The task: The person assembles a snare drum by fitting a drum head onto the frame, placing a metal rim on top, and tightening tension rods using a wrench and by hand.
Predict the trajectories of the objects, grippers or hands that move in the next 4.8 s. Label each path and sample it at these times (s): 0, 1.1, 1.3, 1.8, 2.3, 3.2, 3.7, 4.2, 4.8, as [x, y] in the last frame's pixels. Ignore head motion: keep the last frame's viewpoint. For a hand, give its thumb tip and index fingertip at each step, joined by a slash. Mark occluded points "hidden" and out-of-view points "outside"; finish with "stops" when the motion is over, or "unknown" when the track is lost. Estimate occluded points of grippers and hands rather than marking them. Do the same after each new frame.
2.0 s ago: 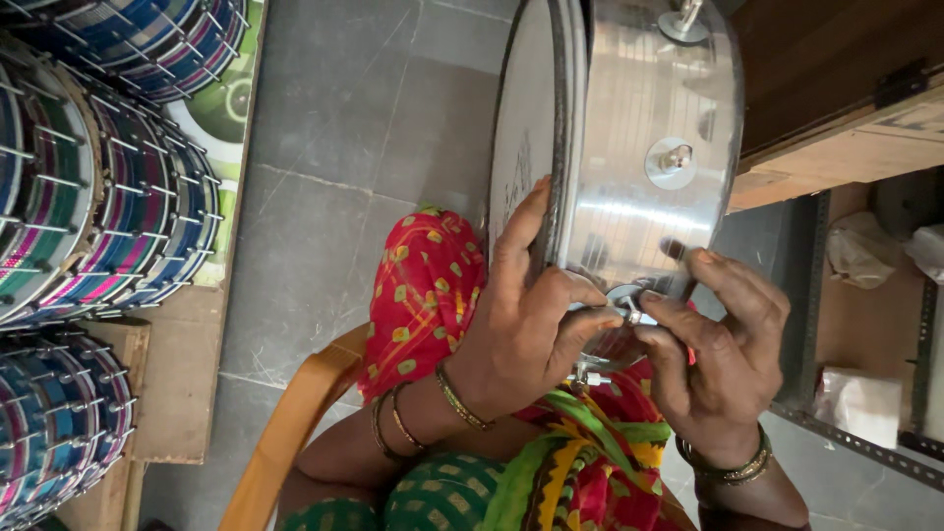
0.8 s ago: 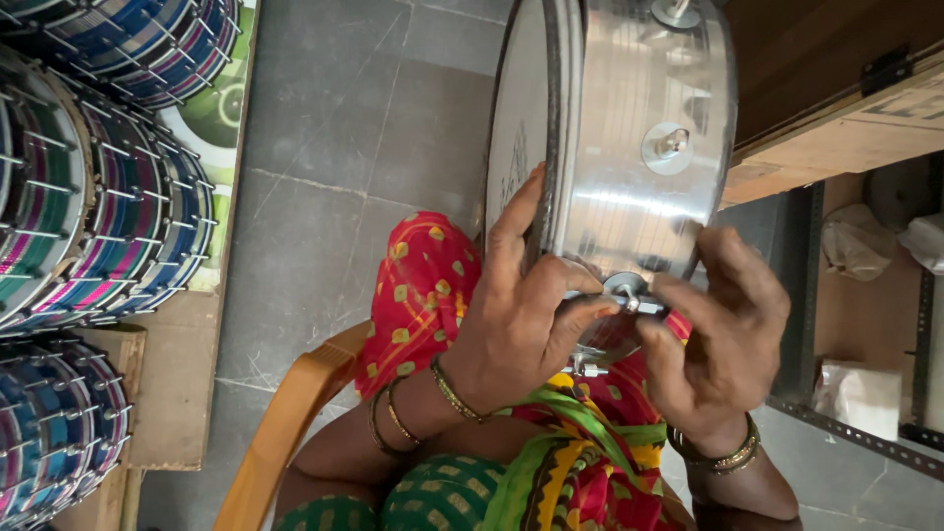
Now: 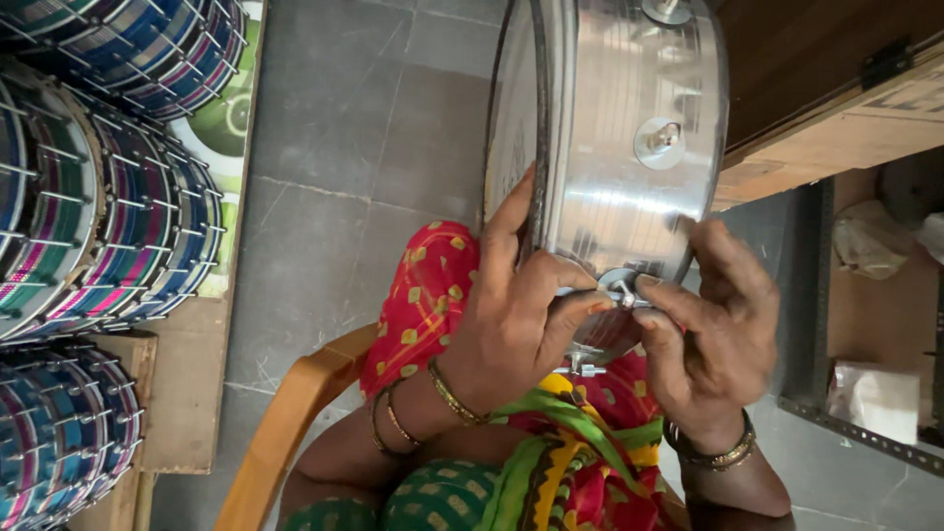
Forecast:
hooked metal tension rod: [594, 295] [599, 294] [600, 299] [594, 290] [596, 292] [590, 288] [592, 274] stops
small metal nut: [643, 301] [650, 301] [652, 305] [645, 296] [651, 300] [643, 294] [644, 279] stops
left hand: [603, 297]/[577, 270] [600, 301]/[577, 275] [604, 304]/[577, 278] [595, 296]/[572, 271] [597, 298]/[572, 272] [596, 295]/[575, 272] [603, 278]/[578, 254] stops
right hand: [646, 298]/[649, 287] [642, 311]/[650, 317] [655, 315]/[676, 282] [646, 316]/[647, 318] [654, 308]/[676, 272] [647, 303]/[656, 284] [654, 291]/[662, 252] [647, 304]/[667, 247] [653, 287]/[671, 258]

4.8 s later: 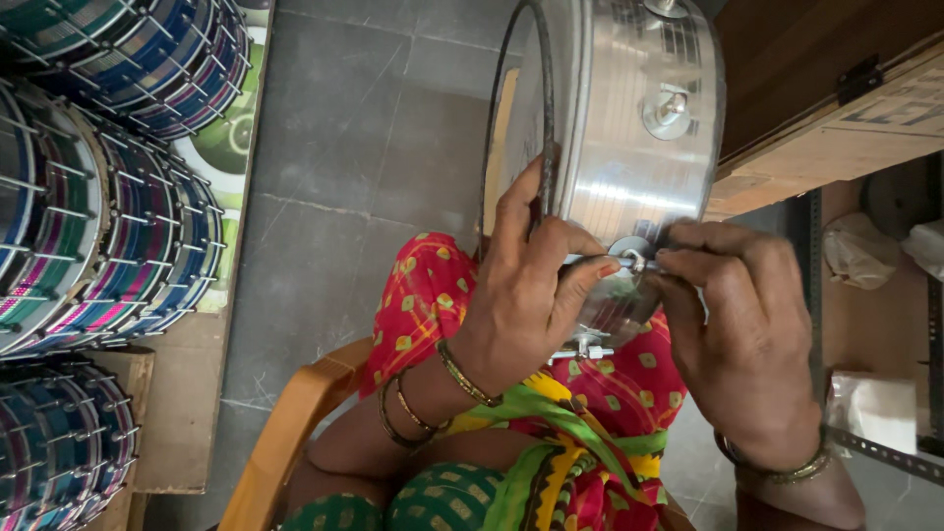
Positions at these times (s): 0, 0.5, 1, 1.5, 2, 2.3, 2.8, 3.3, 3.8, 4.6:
steel drum shell: [639, 159] [639, 161] [639, 157] [612, 188] [620, 210] [625, 152] [640, 160] [664, 157] [671, 155] [654, 157]
white drum head: [537, 118] [534, 116] [534, 116] [500, 170] [513, 177] [514, 164] [538, 125] [572, 116] [591, 103] [581, 92]
thin black metal rim: [518, 136] [519, 138] [516, 132] [490, 158] [499, 159] [499, 163] [502, 155] [527, 155] [523, 154] [516, 153]
hooked metal tension rod: [599, 261] [600, 261] [601, 258] [616, 231] [621, 224] [621, 243] [598, 250] [599, 237] [607, 221] [593, 208]
small metal nut: [652, 265] [653, 266] [658, 260] hidden hidden hidden [663, 251] [671, 243] [678, 231] hidden
left hand: [611, 266]/[587, 243] [612, 266]/[589, 244] [611, 265]/[591, 239] [637, 252]/[607, 233] [649, 255]/[621, 234] [627, 263]/[615, 234] [617, 259]/[594, 217] [597, 267]/[545, 168] [596, 251]/[558, 165] [576, 227]/[552, 148]
right hand: [655, 273]/[672, 244] [661, 280]/[673, 244] [675, 274]/[681, 258] [623, 255]/[629, 237] unknown

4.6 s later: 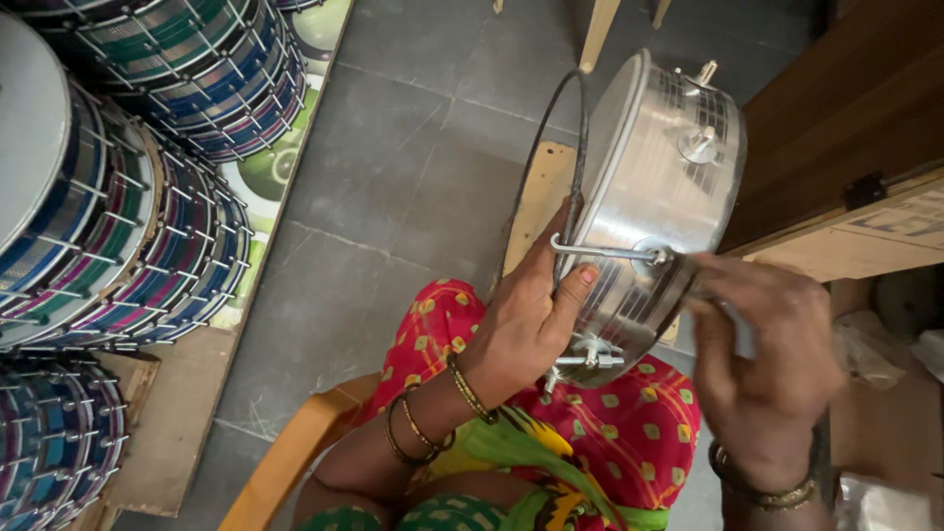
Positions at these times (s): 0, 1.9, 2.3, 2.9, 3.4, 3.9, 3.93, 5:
steel drum shell: [661, 214] [637, 190] [652, 186] [659, 189] [672, 186] [680, 186] [680, 185] [677, 176]
white drum head: [602, 155] [583, 131] [599, 124] [604, 144] [617, 143] [624, 145] [624, 144] [622, 128]
thin black metal rim: [541, 199] [566, 128] [576, 136] [557, 154] [567, 161] [569, 163] [569, 162] [565, 145]
hooked metal tension rod: [575, 361] [575, 361] [575, 361] [622, 287] [619, 277] [613, 279] [613, 280] [617, 264]
small metal nut: [606, 360] [606, 360] [606, 360] [669, 294] [657, 287] [648, 290] [650, 291] [648, 271]
left hand: [588, 267]/[572, 198] [588, 187]/[574, 154] [602, 183]/[588, 135] [602, 281]/[573, 208] [601, 267]/[601, 257] [609, 272]/[602, 257] [609, 273]/[602, 257] [605, 257]/[596, 242]

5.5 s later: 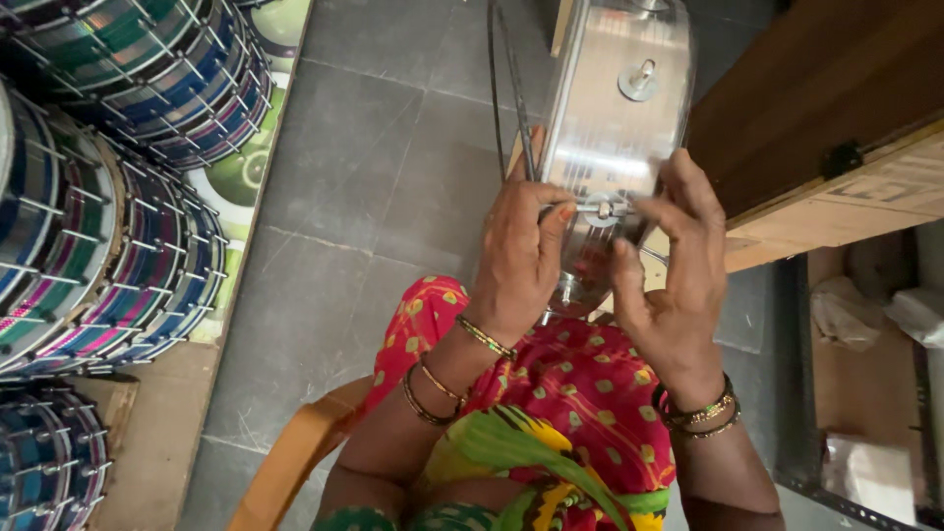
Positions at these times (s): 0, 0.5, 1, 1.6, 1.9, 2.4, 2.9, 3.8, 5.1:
steel drum shell: [619, 140] [606, 134] [610, 141] [613, 135] [613, 136] [613, 137] [611, 138] [616, 144] [670, 156]
white drum head: [561, 96] [546, 86] [554, 91] [555, 83] [556, 84] [557, 83] [557, 85] [563, 85] [625, 109]
thin black metal rim: [512, 111] [499, 101] [505, 107] [503, 102] [502, 103] [505, 102] [504, 103] [505, 112] [553, 124]
hooked metal tension rod: [581, 208] [570, 190] [574, 197] [575, 194] [575, 195] [577, 194] [578, 195] [580, 204] [594, 194]
small metal nut: [621, 209] [609, 193] [619, 199] [621, 194] [620, 194] [628, 194] [633, 195] [630, 204] [641, 219]
left hand: [566, 206]/[559, 194] [557, 187]/[550, 176] [579, 202]/[565, 176] [579, 198]/[566, 181] [582, 200]/[567, 183] [582, 199]/[568, 183] [582, 202]/[569, 185] [582, 207]/[569, 189] [589, 198]/[569, 149]
right hand: [627, 238]/[641, 198] [620, 241]/[631, 211] [625, 215]/[628, 188] [630, 201]/[627, 195] [625, 199]/[629, 189] [642, 215]/[633, 214] [645, 211]/[652, 186] [637, 209]/[636, 181] [641, 225]/[649, 231]

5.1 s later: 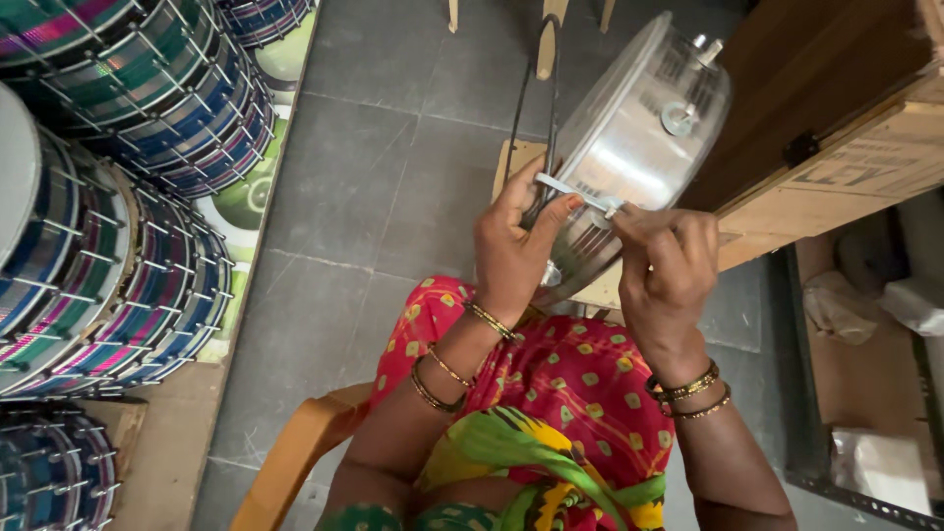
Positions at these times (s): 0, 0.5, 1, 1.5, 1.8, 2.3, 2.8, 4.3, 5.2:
steel drum shell: [642, 155] [665, 163] [676, 174] [675, 176] [675, 182] [711, 218] [667, 188] [657, 211] [657, 211]
white drum head: [597, 115] [624, 127] [647, 129] [589, 95] [608, 114] [585, 193] [539, 154] [432, 252] [419, 265]
thin black metal rim: [534, 133] [548, 136] [569, 143] [538, 118] [544, 127] [557, 215] [514, 176] [405, 254] [390, 268]
hooked metal tension rod: [575, 193] [606, 191] [620, 186] [705, 169] [705, 182] [742, 279] [747, 252] [725, 316] [694, 337]
small metal nut: [619, 214] [659, 210] [679, 205] [748, 200] [748, 214] hidden hidden hidden hidden
left hand: [571, 198]/[551, 155] [579, 200]/[530, 123] [603, 192]/[611, 143] [556, 169]/[555, 111] [566, 181]/[581, 133] [595, 268]/[636, 226] [524, 223]/[533, 188] [381, 240]/[381, 213] [361, 253]/[359, 232]
right hand: [621, 220]/[627, 224] [655, 214]/[670, 206] [677, 206]/[689, 198] [743, 207]/[748, 186] [747, 218]/[753, 198] [757, 291]/[762, 267] [737, 270]/[745, 265] [720, 324]/[717, 320] [729, 329]/[745, 329]

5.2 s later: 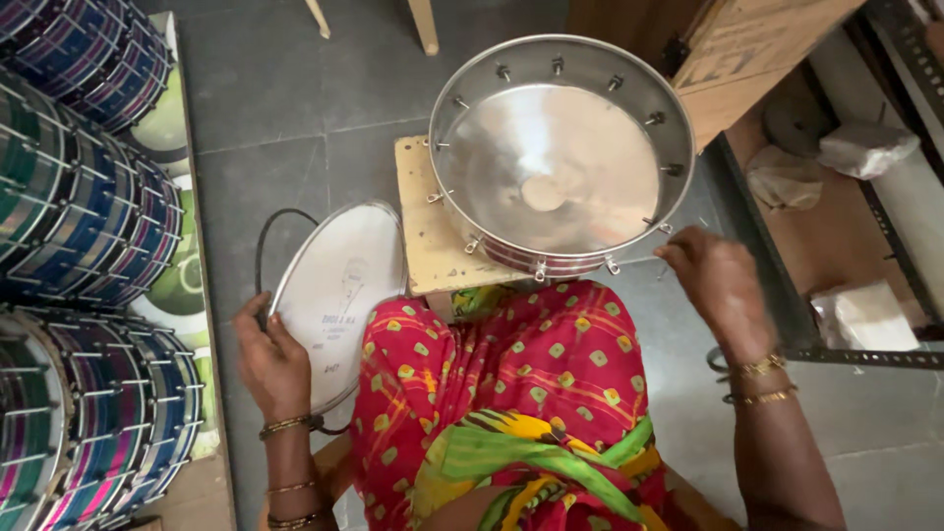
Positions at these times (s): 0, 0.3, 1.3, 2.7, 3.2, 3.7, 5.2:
white drum head: [339, 302] [323, 302] [325, 330] [308, 346] [311, 347] [310, 351] [307, 356]
thin black metal rim: [310, 317] [281, 318] [306, 340] [292, 350] [295, 352] [296, 354] [291, 358]
hooked metal tension rod: [637, 261] [633, 201] [524, 170] stops
left hand: [273, 316]/[262, 296] [244, 324]/[236, 300] [285, 313]/[244, 288] [265, 350]/[238, 329] [268, 351]/[244, 330] [269, 351]/[243, 332] [267, 362]/[241, 341]
right hand: [656, 248]/[672, 242] [645, 201]/[663, 188] outside outside outside outside outside

